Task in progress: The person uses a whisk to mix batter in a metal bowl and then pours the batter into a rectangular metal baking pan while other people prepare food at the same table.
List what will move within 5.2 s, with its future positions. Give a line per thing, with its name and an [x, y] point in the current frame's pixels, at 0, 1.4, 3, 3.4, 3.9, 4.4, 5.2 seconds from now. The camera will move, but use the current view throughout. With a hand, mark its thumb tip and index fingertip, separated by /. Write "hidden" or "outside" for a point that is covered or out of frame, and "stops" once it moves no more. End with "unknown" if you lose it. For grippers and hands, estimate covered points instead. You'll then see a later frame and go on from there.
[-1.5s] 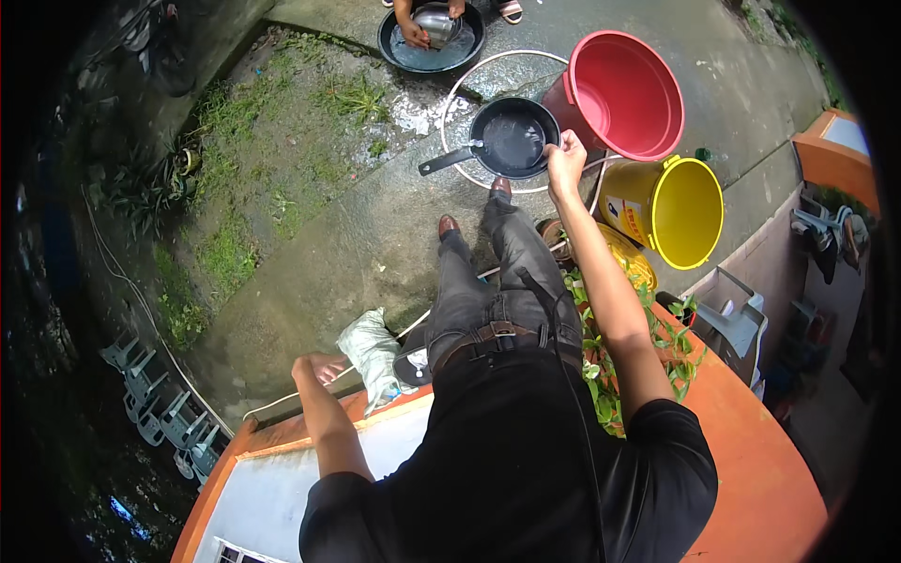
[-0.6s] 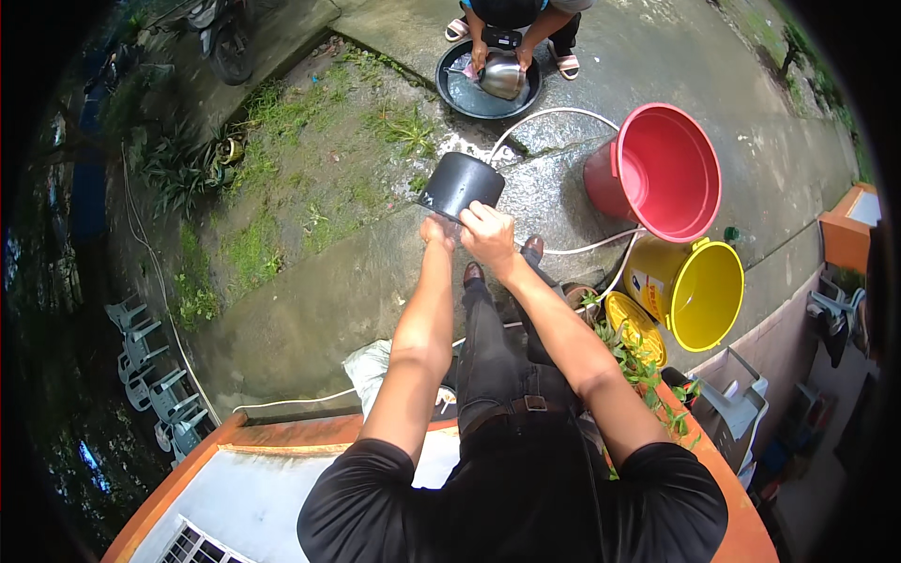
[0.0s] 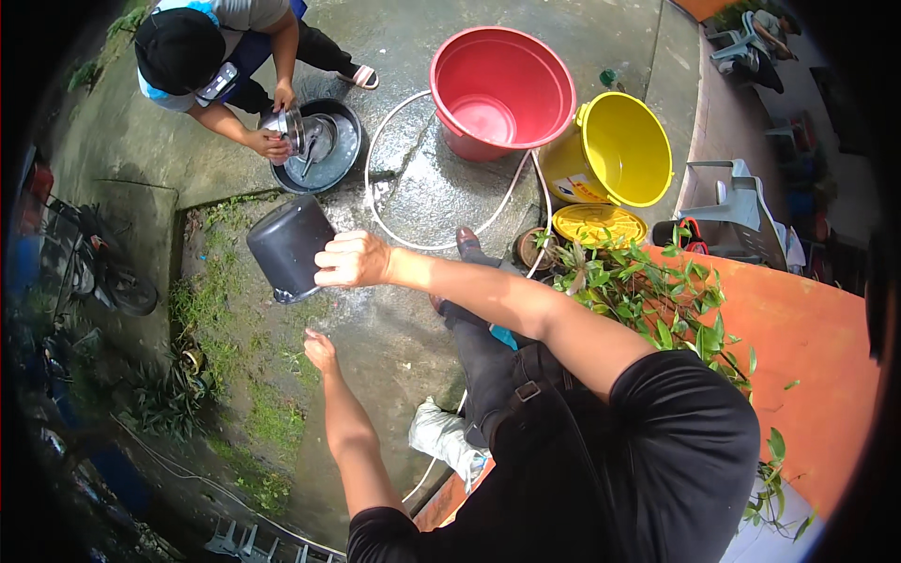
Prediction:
black water dipper with handle: [293, 246] [622, 44] hidden hidden hidden hidden hidden
left hand: [311, 326]/[321, 339] outside [750, 47]/[747, 50] [773, 86]/[770, 87] [804, 139]/[801, 140] [821, 198]/[819, 199] [830, 296]/[829, 296]
right hand: [326, 278]/[330, 278] [568, 15]/[565, 30] [772, 103]/[773, 111] [815, 173]/[814, 178] [789, 168]/[787, 169] [810, 250]/[809, 252] [825, 322]/[823, 324]

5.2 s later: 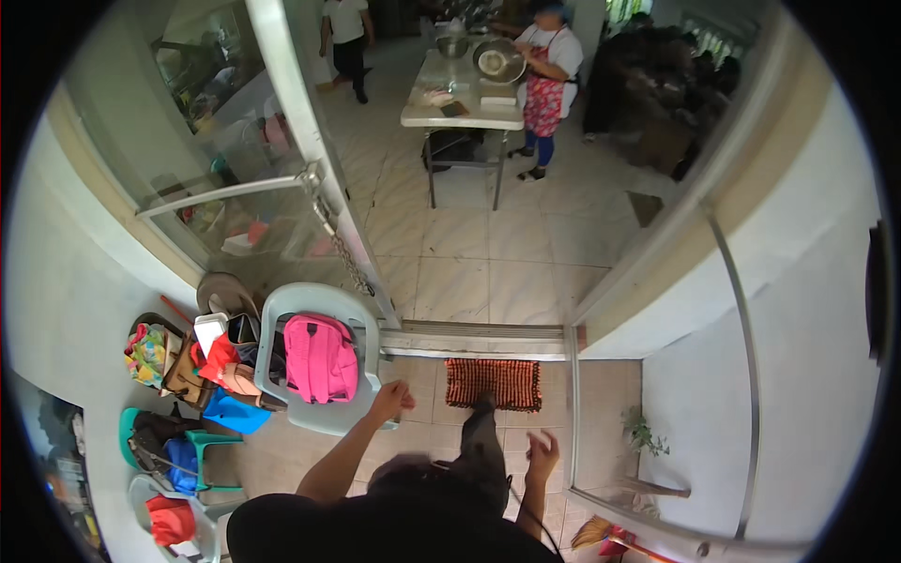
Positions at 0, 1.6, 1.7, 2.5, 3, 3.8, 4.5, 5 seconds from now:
left hand: [411, 382]/[416, 390] [356, 50]/[365, 54] [357, 49]/[365, 53] [355, 33]/[358, 36] [360, 26]/[362, 28] [359, 18]/[360, 20] [324, 26]/[326, 27] [302, 35]/[302, 37]
right hand: [533, 440]/[541, 430] [384, 42]/[378, 46] [383, 41]/[378, 45] [381, 23]/[382, 25] [377, 19]/[377, 19] [368, 7]/[368, 8] [331, 23]/[329, 24] [310, 26]/[309, 27]

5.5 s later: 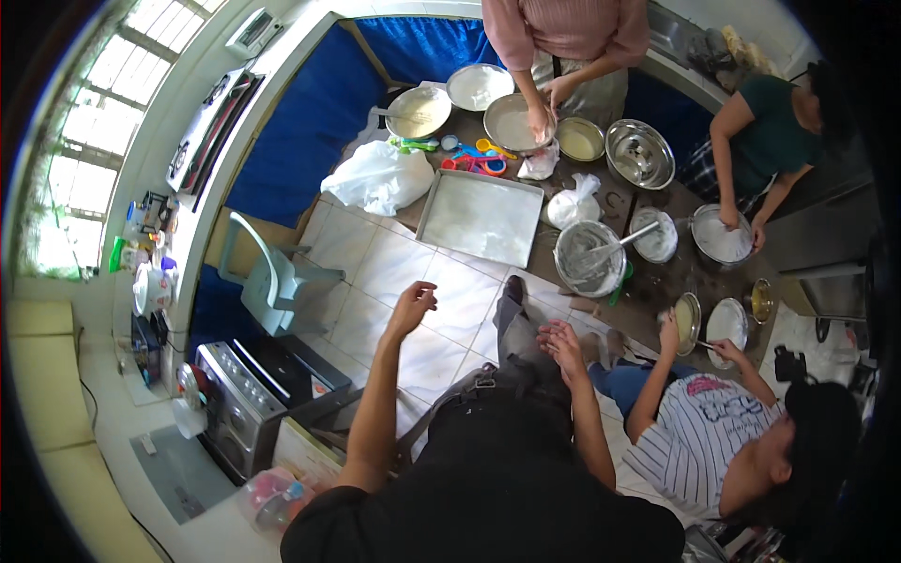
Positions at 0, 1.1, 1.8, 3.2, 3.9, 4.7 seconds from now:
metal mixing bowl of batter: [418, 111] [426, 121] [415, 124] [489, 220] [507, 218] [514, 194]
metal wire whisk: [396, 114] [408, 119] [400, 97] [469, 200] [470, 209] [490, 207]
left hand: [432, 295]/[436, 292] [393, 141]/[392, 138] [395, 124]/[400, 122] [447, 215]/[454, 206] [463, 245]/[467, 227] [490, 242]/[491, 223]
right hand: [551, 336]/[550, 322] [444, 142]/[459, 146] [427, 156]/[449, 143] [498, 274]/[536, 251] [536, 268]/[554, 252] [551, 245]/[574, 223]

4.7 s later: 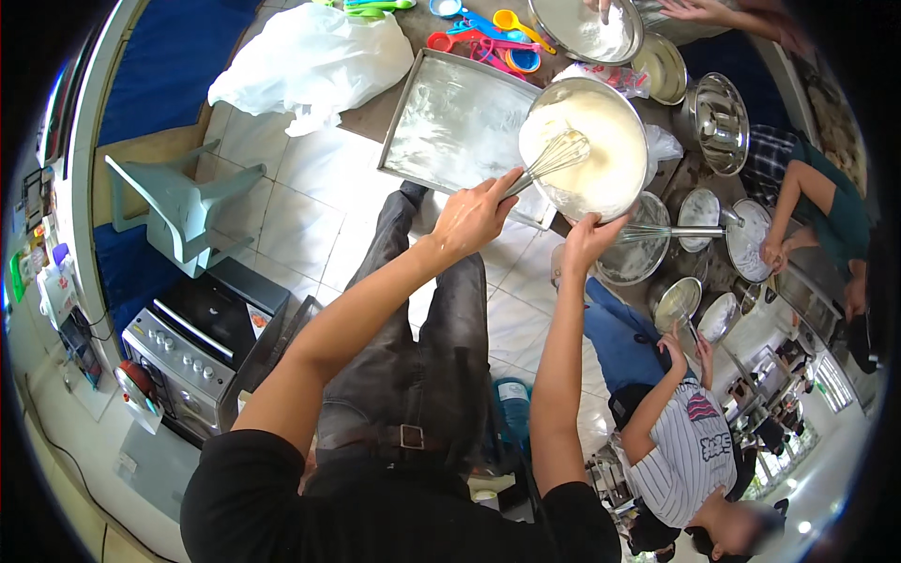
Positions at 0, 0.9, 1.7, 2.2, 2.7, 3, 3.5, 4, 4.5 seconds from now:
metal mixing bowl of batter: [586, 149] [567, 142] [571, 148] [574, 148] [582, 159] [587, 162] [603, 173] [594, 165] [594, 152]
metal wire whisk: [542, 165] [528, 157] [470, 128] [496, 148] [509, 155] [508, 162] [553, 144] [543, 143] [539, 163]
left hand: [514, 201]/[520, 169] [500, 191]/[510, 161] [444, 166]/[447, 137] [459, 185]/[470, 151] [461, 195]/[479, 158] [459, 203]/[478, 167] [505, 177]/[531, 144] [505, 178]/[529, 146] [503, 200]/[529, 165]
right hand: [597, 216]/[638, 199] [606, 187]/[622, 180] [617, 175]/[608, 204] [600, 194]/[588, 219] [585, 224]/[583, 246] [598, 226]/[594, 249] [638, 230]/[621, 262] [635, 220]/[621, 256] [642, 200]/[629, 236]

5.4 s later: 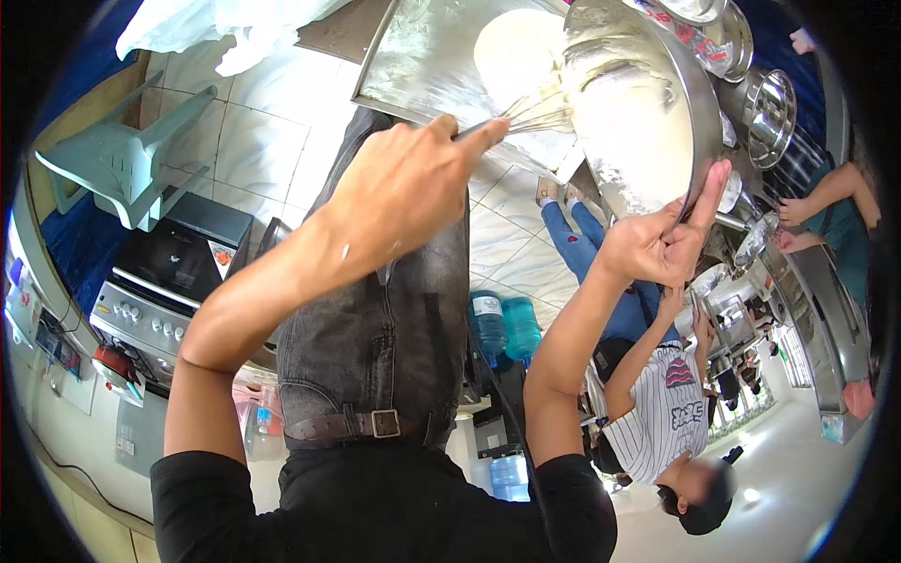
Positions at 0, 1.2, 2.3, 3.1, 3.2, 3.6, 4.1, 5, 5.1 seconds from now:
metal mixing bowl of batter: [642, 115] [651, 123] [655, 137] [636, 128] [648, 131] [654, 123] [642, 126] [637, 136] [629, 137]
metal wire whisk: [515, 118] [560, 114] [572, 174] [619, 188] [591, 185] [629, 180] [570, 133] [570, 103] [535, 130]
left hand: [464, 155]/[508, 114] [501, 168]/[538, 125] [527, 206]/[563, 165] [573, 232]/[603, 186] [544, 230]/[581, 188] [555, 220]/[594, 175] [508, 172]/[560, 136] [499, 155]/[556, 113] [469, 174]/[520, 133]
right hand: [697, 202]/[667, 230] [699, 220]/[668, 255] [713, 233]/[679, 261] [700, 224]/[666, 254] [705, 224]/[672, 254] [711, 219]/[676, 253] [694, 215]/[667, 240] [682, 236]/[652, 249] [676, 226]/[650, 242]

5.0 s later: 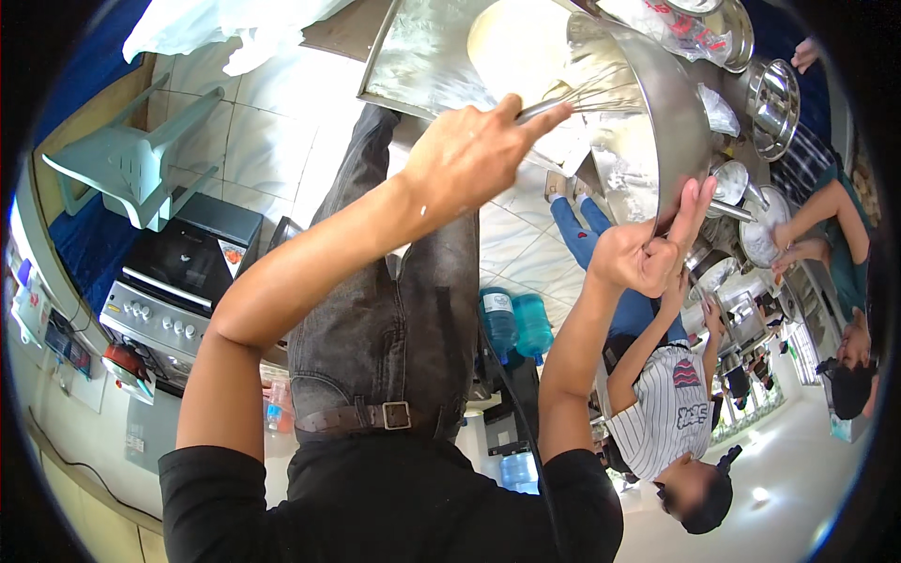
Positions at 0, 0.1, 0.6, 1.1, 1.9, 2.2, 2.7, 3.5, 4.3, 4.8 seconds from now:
metal mixing bowl of batter: [639, 129] [632, 131] [632, 133] [633, 135] [644, 151] [630, 144] [644, 141] [647, 129] [635, 121] [631, 124]
metal wire whisk: [574, 99] [541, 126] [521, 130] [521, 131] [458, 124] [447, 131] [472, 134] [562, 125] [523, 113] [517, 123]
left hand: [506, 150]/[561, 108] [477, 169]/[526, 128] [462, 179]/[506, 135] [474, 175]/[507, 136] [416, 177]/[436, 138] [405, 178]/[426, 138] [428, 180]/[454, 133] [507, 168]/[548, 124] [477, 150]/[522, 109] [479, 163]/[515, 124]
right hand: [685, 228]/[656, 242] [680, 218]/[654, 235] [678, 215]/[655, 237] [686, 209]/[660, 239] [682, 240]/[656, 263] [671, 225]/[649, 241] [693, 222]/[667, 244] [698, 221]/[674, 242] [697, 198]/[673, 221] [690, 205]/[669, 235]

